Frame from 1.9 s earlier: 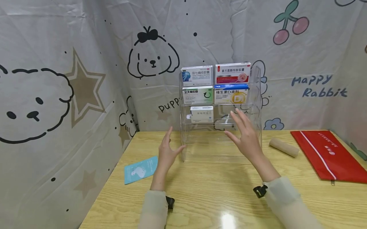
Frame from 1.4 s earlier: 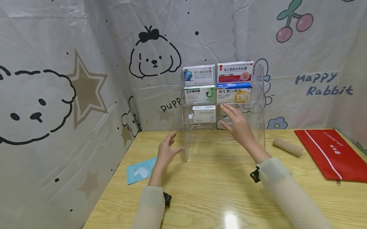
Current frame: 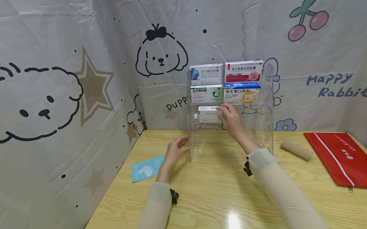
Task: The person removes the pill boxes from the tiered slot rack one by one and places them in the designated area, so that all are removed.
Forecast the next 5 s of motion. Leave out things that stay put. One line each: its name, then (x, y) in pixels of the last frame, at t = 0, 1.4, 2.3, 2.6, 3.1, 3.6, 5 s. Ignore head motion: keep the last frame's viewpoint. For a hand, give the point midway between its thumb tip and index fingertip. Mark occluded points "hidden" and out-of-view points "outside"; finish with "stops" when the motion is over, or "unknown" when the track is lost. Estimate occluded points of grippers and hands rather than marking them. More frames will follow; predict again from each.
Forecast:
small white pill box: (210, 114) (212, 108) (217, 121) (216, 130) (212, 149) (208, 161) (206, 169)
right hand: (216, 112) (220, 108) (226, 122) (225, 132) (220, 149) (216, 160) (213, 163)

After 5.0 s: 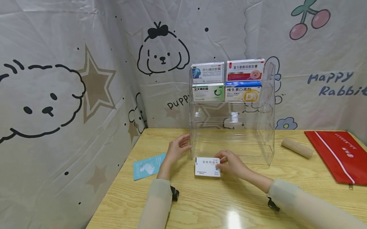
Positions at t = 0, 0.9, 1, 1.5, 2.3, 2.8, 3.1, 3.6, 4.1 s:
right hand: (214, 161) (214, 163) (214, 163) (214, 163) (218, 153) (228, 129) (237, 113) (251, 92) (254, 85)

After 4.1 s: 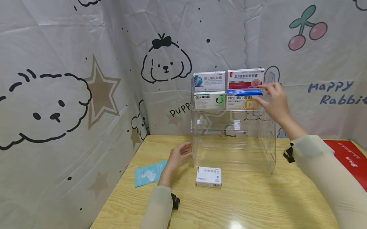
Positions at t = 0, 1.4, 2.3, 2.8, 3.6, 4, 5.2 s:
blue, white and orange vitamin D box: (244, 100) (243, 100) (244, 99) (246, 91) (249, 94) (247, 106) (253, 155)
right hand: (254, 93) (250, 97) (251, 94) (254, 89) (260, 94) (259, 107) (263, 153)

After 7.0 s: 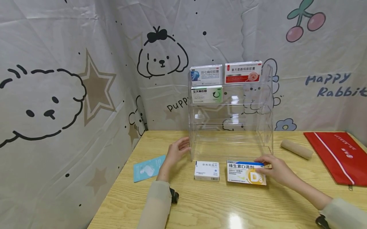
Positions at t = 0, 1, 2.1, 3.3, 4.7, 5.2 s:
right hand: (252, 164) (252, 165) (253, 161) (230, 106) (216, 94) (217, 91)

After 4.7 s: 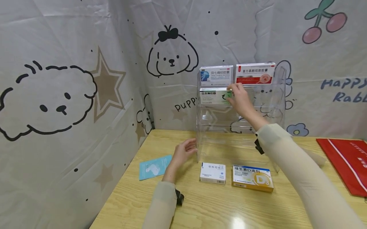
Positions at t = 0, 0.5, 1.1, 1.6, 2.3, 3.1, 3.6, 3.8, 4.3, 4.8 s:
green and white pill box: (216, 96) (216, 96) (218, 91) (225, 88) (231, 117) (222, 169) (216, 191) (215, 193) (214, 197) (213, 197)
right hand: (225, 95) (227, 92) (230, 89) (240, 89) (248, 119) (238, 166) (230, 185) (228, 187) (227, 188) (226, 190)

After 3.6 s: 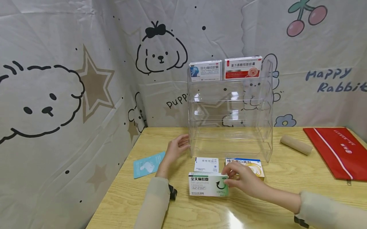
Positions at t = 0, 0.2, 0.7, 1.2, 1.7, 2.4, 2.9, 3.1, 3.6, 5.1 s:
green and white pill box: (209, 184) (208, 186) (207, 190) (207, 190) stops
right hand: (222, 177) (220, 179) (219, 181) (218, 182) (218, 184) (218, 184) (224, 158) (231, 140) (247, 106) (250, 62)

